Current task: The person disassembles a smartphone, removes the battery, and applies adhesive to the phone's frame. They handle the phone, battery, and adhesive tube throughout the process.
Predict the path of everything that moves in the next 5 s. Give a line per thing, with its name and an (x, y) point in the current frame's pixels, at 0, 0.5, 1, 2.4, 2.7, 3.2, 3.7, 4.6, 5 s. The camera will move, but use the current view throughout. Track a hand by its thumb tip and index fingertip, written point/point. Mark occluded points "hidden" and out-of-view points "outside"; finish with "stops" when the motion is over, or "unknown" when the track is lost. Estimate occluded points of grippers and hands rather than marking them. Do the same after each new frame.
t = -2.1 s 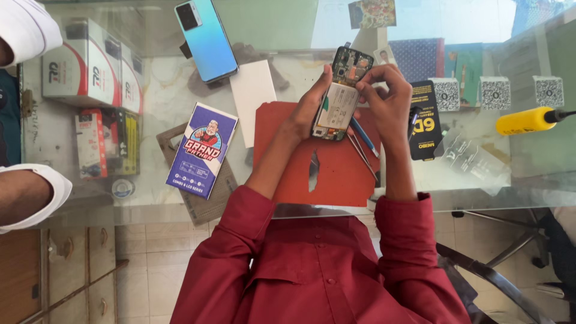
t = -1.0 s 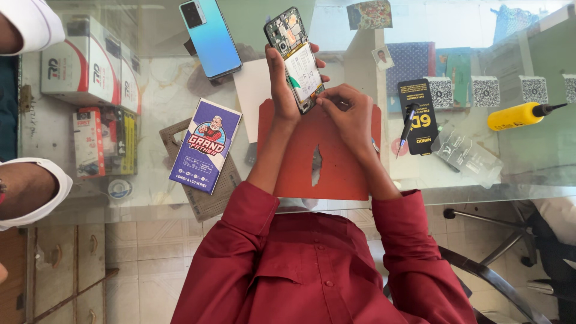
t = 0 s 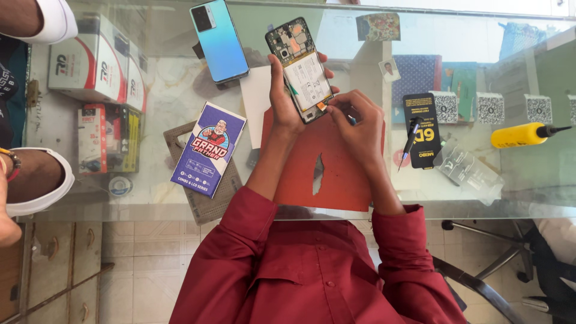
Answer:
opened smartphone body: (301, 70) (321, 78) (334, 78) (318, 63) (306, 64) (315, 66) (289, 66) (266, 55) (268, 54)
left hand: (264, 52)/(316, 42) (290, 52)/(340, 54) (342, 111)/(339, 52) (330, 98)/(319, 45) (323, 94)/(305, 41) (328, 97)/(314, 41) (303, 96)/(291, 69) (278, 90)/(257, 37) (281, 90)/(258, 36)
right hand: (331, 108)/(333, 104) (330, 106)/(338, 104) (340, 102)/(354, 97) (334, 111)/(336, 108) (343, 101)/(344, 98) (340, 103)/(344, 98) (318, 115)/(319, 110) (293, 106)/(293, 90) (293, 103)/(295, 90)

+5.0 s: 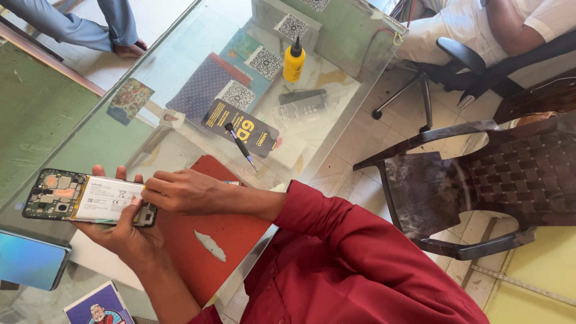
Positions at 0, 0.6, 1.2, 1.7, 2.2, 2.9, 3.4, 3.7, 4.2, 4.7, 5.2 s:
opened smartphone body: (90, 198) (93, 199) (99, 197) (105, 194) (117, 181) (126, 173) (133, 159) (134, 159) (132, 163) (128, 165) (173, 149)
left hand: (138, 202)/(68, 194) (143, 202)/(66, 194) (146, 200)/(75, 192) (153, 195)/(92, 182) (159, 184)/(95, 165) (165, 178)/(104, 160) (168, 167)/(113, 149) (169, 164)/(114, 144) (169, 170)/(109, 147) (166, 170)/(100, 156) (134, 194)/(146, 159)
right hand: (158, 198)/(145, 192) (162, 199)/(152, 194) (161, 200)/(157, 195) (170, 192)/(166, 191) (179, 174)/(172, 170) (187, 180)/(178, 176) (186, 178)/(176, 167) (185, 179)/(181, 171) (184, 146)/(180, 144) (187, 166)/(177, 164) (201, 116)/(190, 111)

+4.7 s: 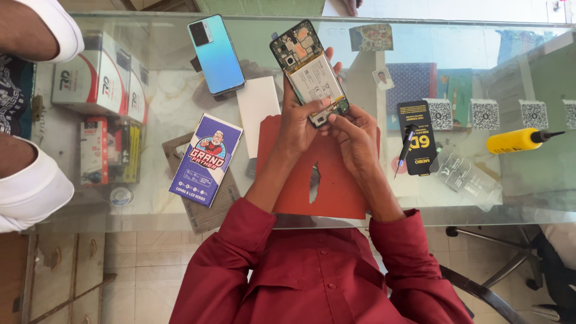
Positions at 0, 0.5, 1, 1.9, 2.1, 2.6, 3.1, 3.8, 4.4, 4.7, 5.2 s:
opened smartphone body: (310, 74) (344, 96) (352, 134) (352, 137) (355, 137) (357, 140) (357, 140) (352, 142) (349, 150) (350, 150) (356, 143)
left hand: (328, 103)/(306, 51) (295, 95)/(319, 83) (356, 147)/(347, 113) (355, 147)/(361, 121) (356, 150)/(362, 126) (353, 154)/(363, 127) (359, 153)/(366, 128) (355, 157)/(363, 130) (354, 160)/(363, 131) (354, 158)/(362, 125) (348, 148)/(353, 134)
right hand: (333, 115)/(328, 107) (385, 98)/(383, 87) (374, 109)/(381, 104) (368, 131)/(365, 128) (366, 129)/(366, 129) (366, 132)/(369, 131) (370, 131)/(372, 131) (367, 126)/(376, 116) (374, 125)/(378, 115) (377, 131)/(375, 123) (325, 155)/(321, 144)

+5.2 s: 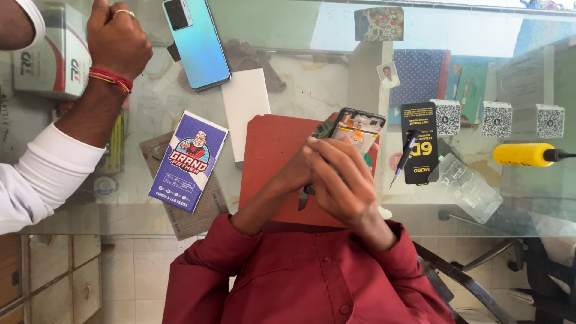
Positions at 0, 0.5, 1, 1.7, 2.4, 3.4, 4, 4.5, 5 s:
opened smartphone body: (353, 141) (344, 155) (346, 150) (351, 140) (347, 142) (344, 145) (346, 140) (349, 172) (347, 212)
left hand: (345, 147)/(351, 131) (341, 137)/(365, 125) (353, 142)/(367, 120) (356, 145)/(366, 119) (352, 152)/(356, 116) (352, 158)/(353, 117) (347, 157)/(352, 116) (351, 149)/(364, 136) (352, 191)/(349, 191)
right hand: (318, 161)/(314, 151) (363, 136)/(371, 132) (356, 132)/(363, 126) (357, 138)/(364, 126) (348, 147)/(356, 142) (342, 151)/(351, 144) (343, 149)/(353, 144) (360, 140)/(364, 120) (356, 179)/(351, 175)

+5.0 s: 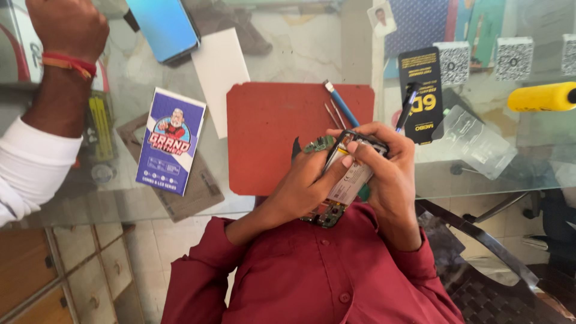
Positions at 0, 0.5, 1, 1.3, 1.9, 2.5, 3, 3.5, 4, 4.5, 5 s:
opened smartphone body: (346, 179) (342, 180) (347, 180) (351, 180) (349, 181) (342, 183) (336, 181) (336, 179) (338, 180) (338, 179) (338, 141)
left hand: (349, 157)/(348, 157) (318, 154)/(308, 132) (334, 158)/(329, 138) (338, 160)/(329, 136) (335, 162)/(329, 136) (322, 159)/(324, 140) (319, 150)/(323, 138) (319, 152)/(323, 136) (322, 155)/(326, 139) (323, 153)/(326, 139) (346, 160)/(314, 112)
right hand: (352, 144)/(348, 141) (348, 151)/(344, 148) (342, 159)/(339, 147) (344, 157)/(338, 145) (342, 157)/(338, 146) (342, 157)/(337, 148) (342, 152)/(334, 142) (346, 147)/(337, 140) (342, 151)/(340, 148) (343, 149)/(340, 147) (363, 111)/(355, 110)

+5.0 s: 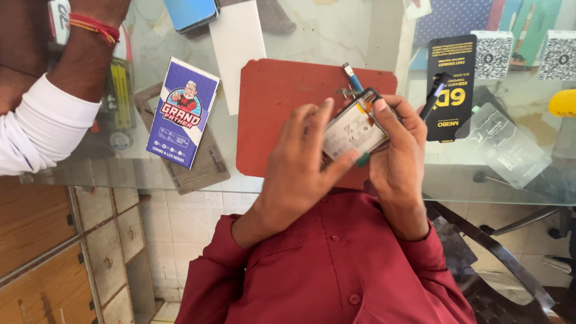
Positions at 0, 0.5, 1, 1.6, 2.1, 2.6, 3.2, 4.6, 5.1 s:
opened smartphone body: (353, 131) (349, 114) (315, 98) (327, 76) (325, 79) (313, 94) (307, 100) (279, 150) (278, 169)
phone display panel: hidden hidden (324, 97) (334, 76) (336, 74) (353, 89) (360, 95) (390, 163) (342, 129)
left hand: (357, 152)/(329, 97) (360, 142)/(333, 87) (302, 78)/(343, 90) (332, 69)/(325, 31) (325, 69)/(320, 32) (309, 78)/(320, 51) (301, 88)/(320, 76) (252, 129)/(307, 138) (253, 156)/(299, 167)
right hand: (383, 102)/(374, 101) (398, 104)/(361, 90) (334, 137)/(344, 100) (327, 136)/(335, 93) (338, 134)/(342, 89) (354, 120)/(363, 94) (361, 129)/(369, 106) (388, 192)/(400, 170) (352, 154)/(357, 128)

